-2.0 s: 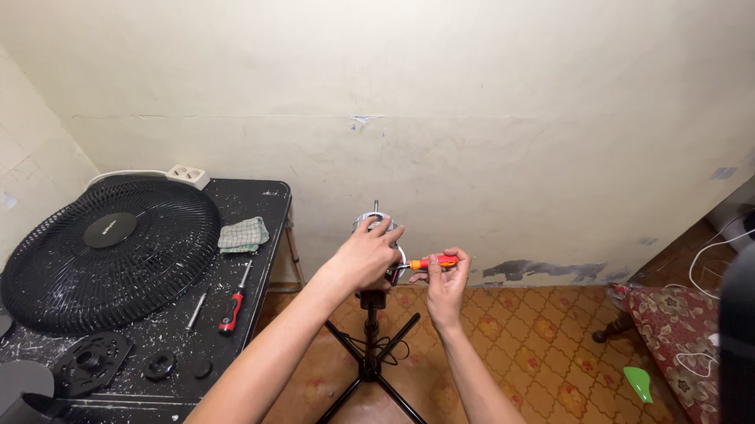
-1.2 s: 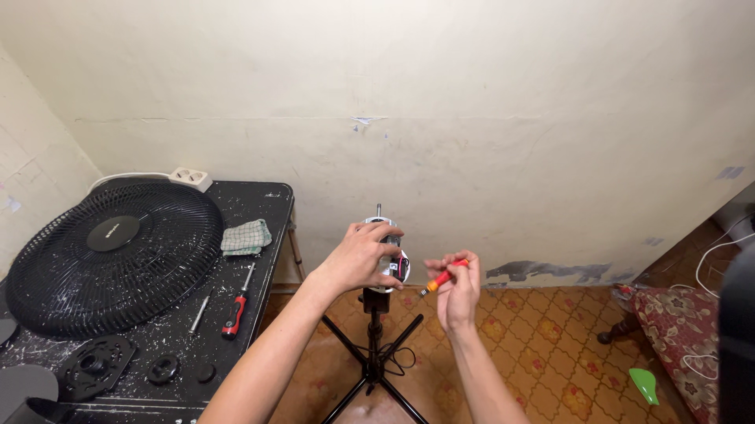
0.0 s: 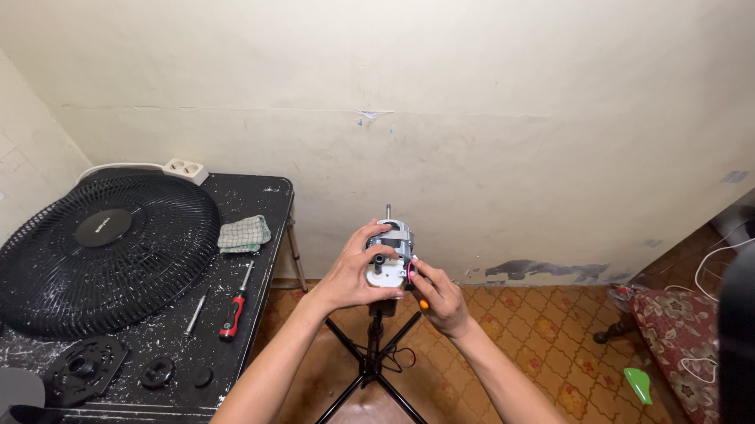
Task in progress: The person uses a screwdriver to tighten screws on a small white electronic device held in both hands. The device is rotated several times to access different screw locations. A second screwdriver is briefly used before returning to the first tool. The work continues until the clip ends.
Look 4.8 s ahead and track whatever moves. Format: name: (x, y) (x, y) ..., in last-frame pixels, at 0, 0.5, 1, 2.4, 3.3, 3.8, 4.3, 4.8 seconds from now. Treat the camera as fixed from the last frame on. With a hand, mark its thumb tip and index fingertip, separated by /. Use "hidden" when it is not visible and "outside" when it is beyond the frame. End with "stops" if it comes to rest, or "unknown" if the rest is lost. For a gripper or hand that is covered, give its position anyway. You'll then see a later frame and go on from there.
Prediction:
red and yellow screwdriver: (422, 303) (427, 303) hidden (458, 302) (436, 255) (432, 255) (417, 250) (409, 251)
left hand: (399, 296)/(394, 257) (395, 290)/(400, 264) (398, 290)/(396, 275) (394, 280)/(395, 269) stops
right hand: (417, 286)/(412, 269) (417, 283)/(412, 270) (417, 289)/(410, 278) (447, 287)/(451, 280) (450, 234)/(449, 231) (438, 240)/(440, 239) (415, 243)/(412, 222) (411, 243)/(404, 228)

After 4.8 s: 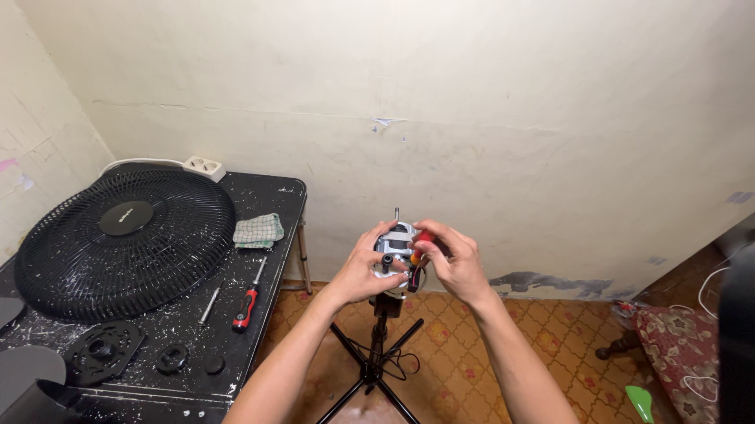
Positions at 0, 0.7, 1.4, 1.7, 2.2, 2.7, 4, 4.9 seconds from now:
left hand: (403, 281)/(404, 270) (401, 283)/(403, 270) (402, 284)/(400, 275) (404, 286)/(400, 275) (420, 299)/(385, 269) (412, 297)/(384, 266) (435, 290)/(386, 266) (409, 283)/(386, 267)
right hand: (421, 241)/(416, 226) (414, 241)/(417, 222) (413, 248)/(408, 229) (413, 249)/(411, 233) (423, 257)/(413, 235) (421, 252)/(410, 237) (421, 251)/(413, 243) (420, 252)/(420, 238)

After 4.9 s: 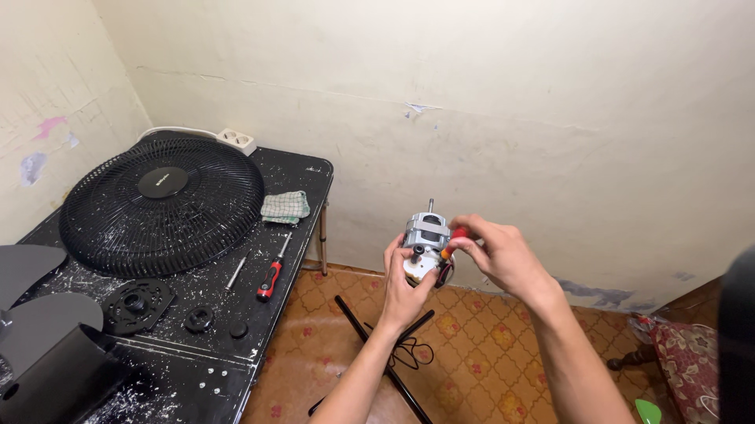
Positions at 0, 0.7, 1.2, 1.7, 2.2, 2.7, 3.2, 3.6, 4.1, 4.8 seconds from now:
red and yellow screwdriver: (451, 246) (458, 259) (461, 261) (457, 257) (451, 252) (460, 255) (460, 255) (460, 256) (458, 253) (466, 259)
left hand: (435, 271)/(414, 253) (434, 290)/(434, 265) (433, 288)/(433, 269) (437, 280)/(438, 262) (436, 278)/(435, 266) (438, 280)/(436, 268) (443, 277)/(440, 264) (441, 279)/(440, 265) (440, 288)/(436, 269) (451, 295)/(439, 267)
right hand: (455, 240)/(455, 226) (461, 251)/(481, 259) (460, 265)/(480, 258) (476, 268)/(450, 250) (457, 251)/(457, 239) (471, 251)/(463, 223) (470, 252)/(461, 219) (461, 251)/(459, 224) (472, 244)/(456, 223) (480, 235)/(464, 247)

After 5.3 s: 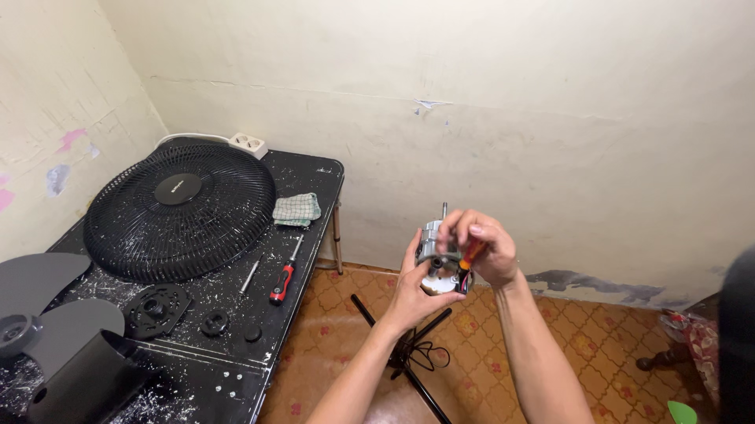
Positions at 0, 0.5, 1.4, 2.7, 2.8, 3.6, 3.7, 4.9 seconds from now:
left hand: (462, 299)/(449, 257) (453, 290)/(445, 261) (458, 294)/(445, 258) (458, 296)/(446, 258) (458, 297)/(447, 257) (452, 284)/(446, 271) (451, 282)/(447, 269) (457, 300)/(451, 260)
right hand: (475, 227)/(466, 243) (498, 223)/(480, 242) (483, 262)/(472, 250) (470, 234)/(452, 241) (473, 234)/(466, 255) (501, 233)/(477, 250) (492, 234)/(473, 246) (468, 220)/(464, 257)

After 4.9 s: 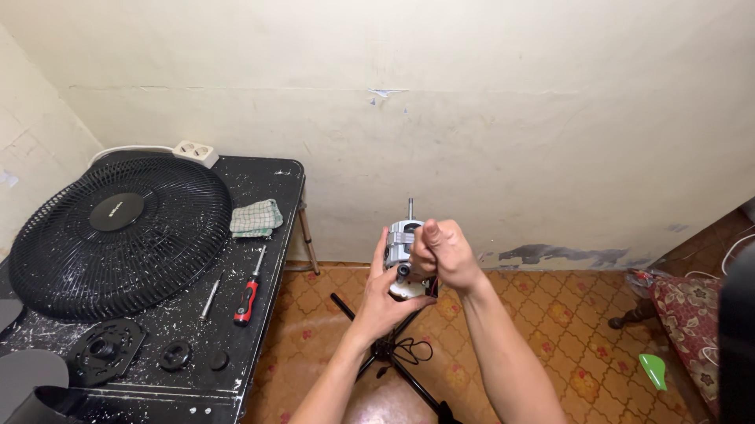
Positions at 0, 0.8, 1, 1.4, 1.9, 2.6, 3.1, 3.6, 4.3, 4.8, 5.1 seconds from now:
red and yellow screwdriver: hidden (434, 276) (433, 279) (438, 254) hidden hidden hidden hidden hidden hidden (473, 291)
left hand: (431, 302)/(421, 261) (436, 303)/(420, 265) (440, 308)/(408, 254) (439, 310)/(426, 273) (430, 300)/(419, 271) (435, 301)/(419, 273) (437, 303)/(418, 279) (436, 319)/(415, 266) (437, 312)/(416, 280) (423, 302)/(416, 271) (419, 288)/(419, 276)
right hand: (434, 221)/(433, 259) (434, 268)/(420, 265) (431, 267)/(432, 276) (448, 243)/(447, 271) (458, 238)/(441, 269) (459, 283)/(438, 268) (450, 272)/(466, 270) (459, 279)/(441, 267) (457, 278)/(464, 270) (466, 267)/(455, 253) (449, 304)/(457, 290)

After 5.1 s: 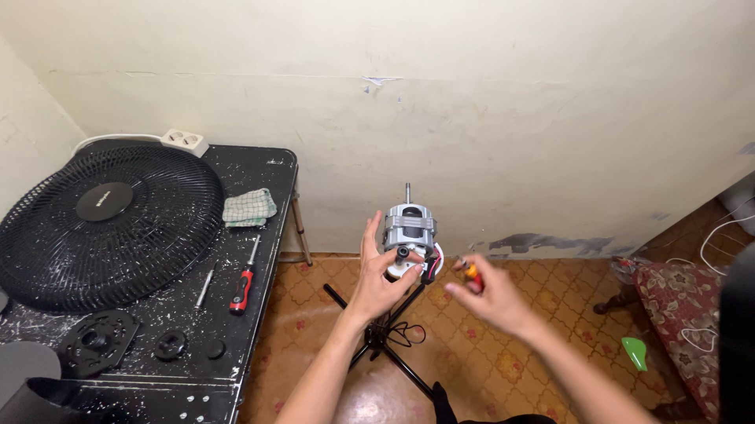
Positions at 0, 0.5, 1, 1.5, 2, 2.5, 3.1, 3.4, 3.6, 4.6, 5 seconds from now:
red and yellow screwdriver: (471, 274) (447, 285) (457, 278) (453, 281) (444, 277) (422, 271) (397, 265) (402, 271) (405, 263) (417, 243) (416, 246)
fan motor on black stand: (409, 239) (407, 243) (411, 245) (409, 243) (403, 241) (394, 246) (359, 251) (363, 240) (362, 236) (367, 224) (364, 222)
left hand: (418, 271)/(418, 260) (418, 276)/(414, 265) (423, 289)/(413, 266) (419, 291)/(409, 267) (419, 291)/(399, 245) (410, 283)/(394, 257) (372, 289)/(350, 265) (368, 288)/(327, 254) (362, 290)/(318, 247) (381, 265)/(375, 238) (381, 265)/(372, 237)
right hand: (447, 287)/(455, 274) (421, 291)/(435, 255) (432, 291)/(437, 260) (437, 286)/(437, 255) (417, 297)/(438, 244) (405, 294)/(405, 251) (381, 289)/(377, 270) (382, 278)/(386, 278) (391, 272)/(391, 266) (401, 249)/(402, 236) (402, 244)/(402, 249)

